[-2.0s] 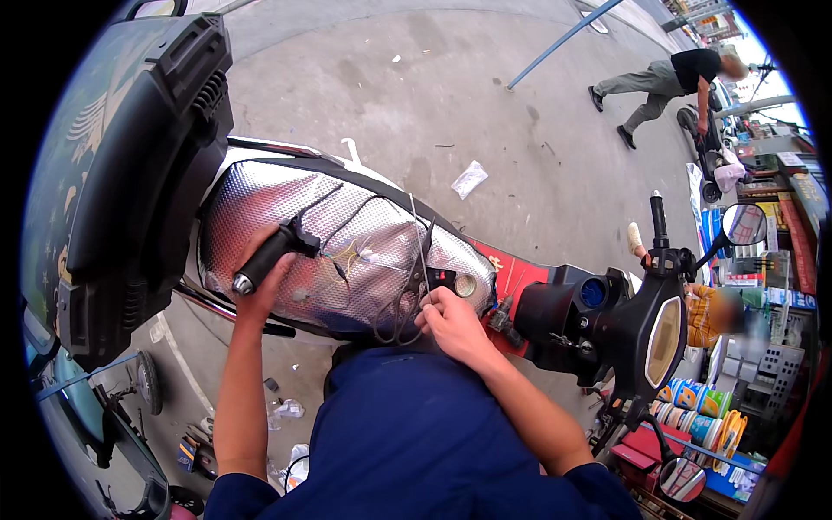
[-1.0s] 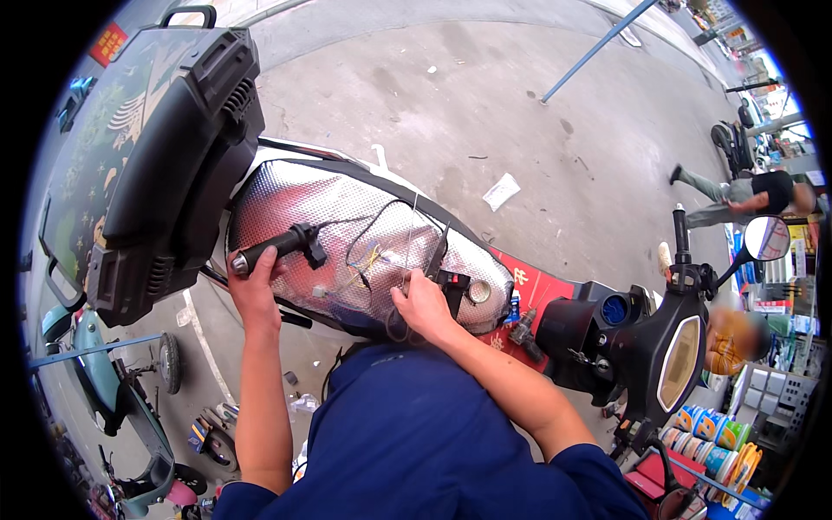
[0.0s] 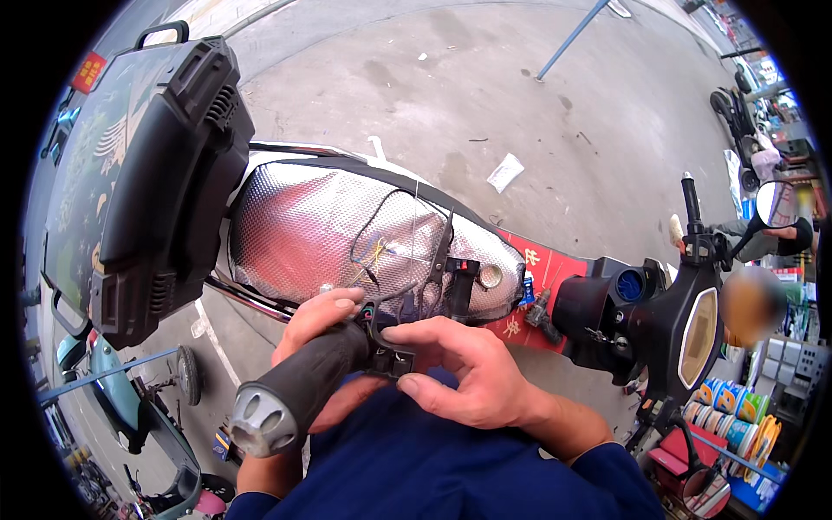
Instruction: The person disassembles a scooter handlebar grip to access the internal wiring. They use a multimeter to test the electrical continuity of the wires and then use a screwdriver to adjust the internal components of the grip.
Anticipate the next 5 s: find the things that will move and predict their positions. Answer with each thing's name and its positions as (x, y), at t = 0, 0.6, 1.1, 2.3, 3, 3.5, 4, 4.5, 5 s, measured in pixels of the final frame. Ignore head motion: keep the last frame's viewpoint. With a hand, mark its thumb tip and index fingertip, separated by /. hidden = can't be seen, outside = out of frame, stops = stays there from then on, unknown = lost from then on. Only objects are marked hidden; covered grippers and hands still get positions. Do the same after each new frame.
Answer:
black scooter handlebar grip with switch housing: (322, 368) (298, 333) (317, 244) (324, 240) (412, 233) (447, 241) (456, 248) stops
left hand: (392, 386)/(348, 305) (369, 365)/(339, 295) (361, 320)/(354, 269) (369, 308)/(362, 266) (377, 277)/(376, 228) (376, 294)/(375, 223) (391, 322)/(375, 224) (390, 324)/(376, 229) (374, 321)/(373, 229)
right hand: (408, 382)/(389, 335) (388, 359)/(377, 316) (394, 321)/(387, 291) (396, 335)/(395, 278) (387, 341)/(383, 301) (399, 324)/(391, 291) (400, 330)/(395, 290) stops

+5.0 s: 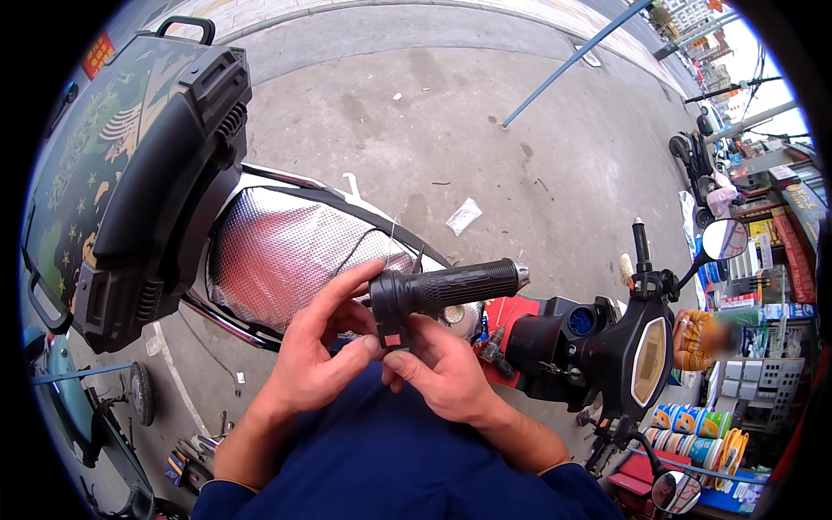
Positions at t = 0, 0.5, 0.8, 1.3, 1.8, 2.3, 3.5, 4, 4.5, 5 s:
left hand: (370, 345)/(373, 263) (382, 348)/(374, 264) (382, 347)/(374, 263) (381, 343)/(376, 265) (370, 341)/(373, 266) (384, 347)/(379, 268) (384, 346)/(375, 266) (384, 346)/(374, 268) (386, 348)/(375, 267) (390, 349)/(377, 268)
right hand: (389, 358)/(382, 322) (389, 357)/(381, 323) (390, 356)/(383, 323) (388, 355)/(383, 322) (388, 356)/(381, 325) (399, 344)/(386, 323) (399, 356)/(386, 326) (398, 358)/(384, 328) (398, 357)/(385, 327) (405, 342)/(386, 328)

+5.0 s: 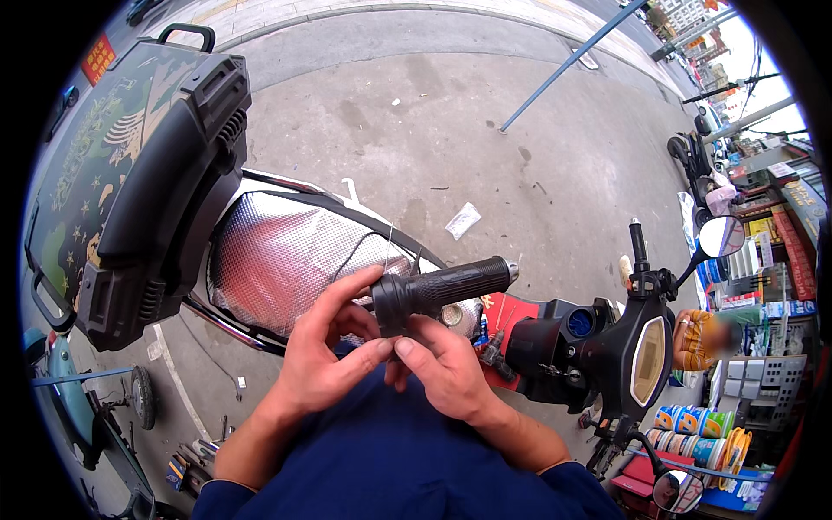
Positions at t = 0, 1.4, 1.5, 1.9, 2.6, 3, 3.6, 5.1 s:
black scooter handlebar grip with switch housing: (438, 286) (440, 287) (438, 285) (438, 284) (422, 306) (349, 341) (373, 339) (378, 328)
left hand: (387, 348)/(373, 269) (380, 346)/(376, 272) (381, 344)/(376, 271) (382, 342)/(374, 269) (391, 344)/(371, 264) (381, 357)/(359, 282) (383, 354)/(371, 284) (382, 352)/(363, 278)
right hand: (401, 341)/(383, 328) (391, 348)/(386, 327) (391, 347)/(386, 326) (395, 350)/(385, 324) (393, 354)/(406, 310) (394, 354)/(411, 310) stops

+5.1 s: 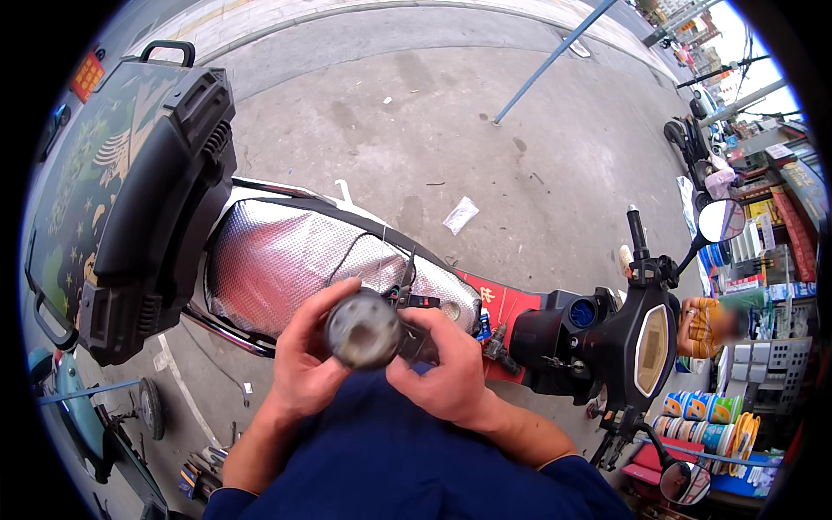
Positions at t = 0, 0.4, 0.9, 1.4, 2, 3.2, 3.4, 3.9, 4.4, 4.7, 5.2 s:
black scooter handlebar grip with switch housing: (369, 330) (400, 258) (371, 301) (421, 417) (560, 509) outside outside (675, 509) (682, 503) (679, 504) (687, 501)
green digital multimeter: hidden hidden hidden hidden hidden hidden hidden hidden (680, 473) (680, 469) (701, 484)
left hand: (374, 354)/(352, 281) (363, 344)/(349, 275) (380, 358)/(368, 273) (444, 448)/(479, 371) outside/(562, 501) outside outside (670, 516)/(677, 505) (682, 500)/(682, 493) (678, 502)/(680, 492) (689, 500)/(685, 489)
right hand: (391, 352)/(404, 310) (418, 321)/(402, 321) (392, 352)/(418, 316) (446, 431)/(497, 423) outside/(557, 519) outside outside (663, 518)/(667, 516) (678, 474)/(679, 472) (677, 474)/(681, 472) (701, 489)/(702, 481)

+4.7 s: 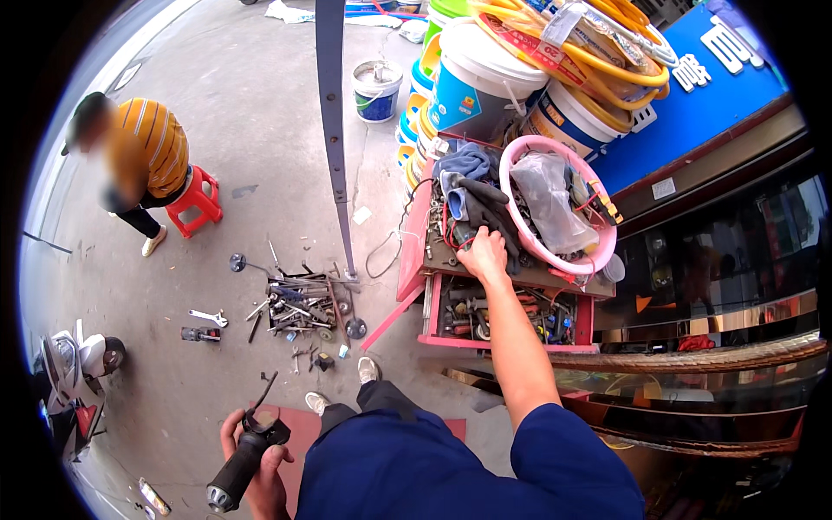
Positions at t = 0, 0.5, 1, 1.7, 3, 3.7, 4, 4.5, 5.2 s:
black scooter handlebar grip with switch housing: (242, 465) (220, 456) (225, 390) (184, 434) (179, 457) (156, 455) (167, 451) (193, 439) (212, 441)
green digital multimeter: (463, 234) (491, 232) (365, 410) (407, 295) (452, 246) (458, 251) (461, 249) (459, 239) (457, 235)
red and black test probes: hidden hidden hidden (250, 422) (220, 458) (192, 456) (202, 451) (243, 407) (258, 406)
left hand: (278, 446)/(238, 409) (253, 442)/(236, 390) (270, 419)/(281, 380) (250, 440)/(250, 434) (193, 462)/(201, 460) (163, 464)/(179, 458) (175, 459)/(196, 452) (213, 434)/(231, 410) (241, 430)/(242, 409)
right hand: (465, 253)/(486, 233) (529, 241)/(485, 215) (448, 371)/(326, 408) (433, 260)/(390, 278) (447, 256)/(442, 229) (452, 256)/(458, 235) (457, 253)/(461, 233) (455, 245)/(455, 223) (450, 240)/(453, 220)

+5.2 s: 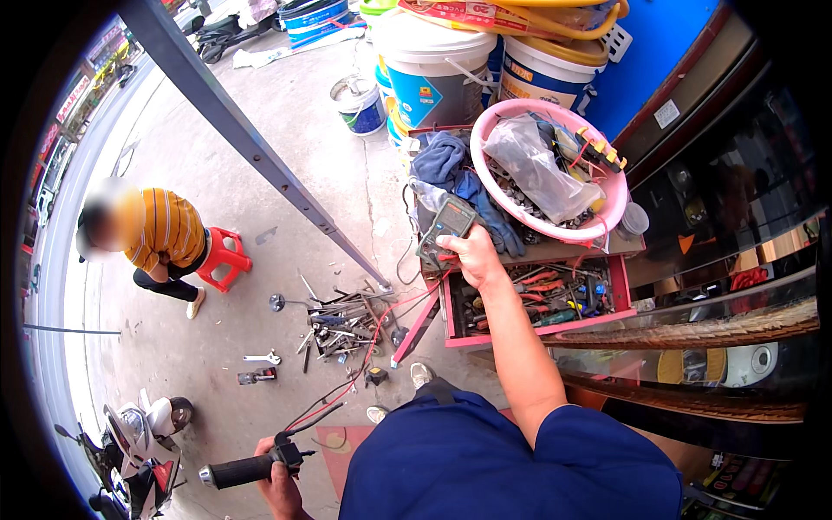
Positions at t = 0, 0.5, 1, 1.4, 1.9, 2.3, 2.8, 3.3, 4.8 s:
black scooter handlebar grip with switch housing: (250, 469) (269, 450) (327, 444) (341, 476) (335, 465) (374, 501) (363, 498) (370, 493) (363, 499)
red and black test probes: (286, 435) (307, 412) (365, 395) (421, 376) (439, 384) (415, 409) (405, 411) (395, 411) (376, 428)
left hand: (270, 457)/(275, 439) (303, 443)/(303, 425) (389, 445)/(371, 399) (388, 458)/(342, 413) (366, 455)/(333, 428) (344, 481)/(347, 461) (368, 460)/(374, 437) (368, 456)/(374, 435) (357, 460)/(347, 448)
right hand: (439, 241)/(438, 219) (457, 232)/(468, 225) (368, 433)/(346, 416) (409, 352)/(402, 350) (428, 341)/(420, 377) (412, 385)/(406, 400) (389, 417)/(389, 408) (382, 429)/(380, 419) (363, 456)/(360, 440)

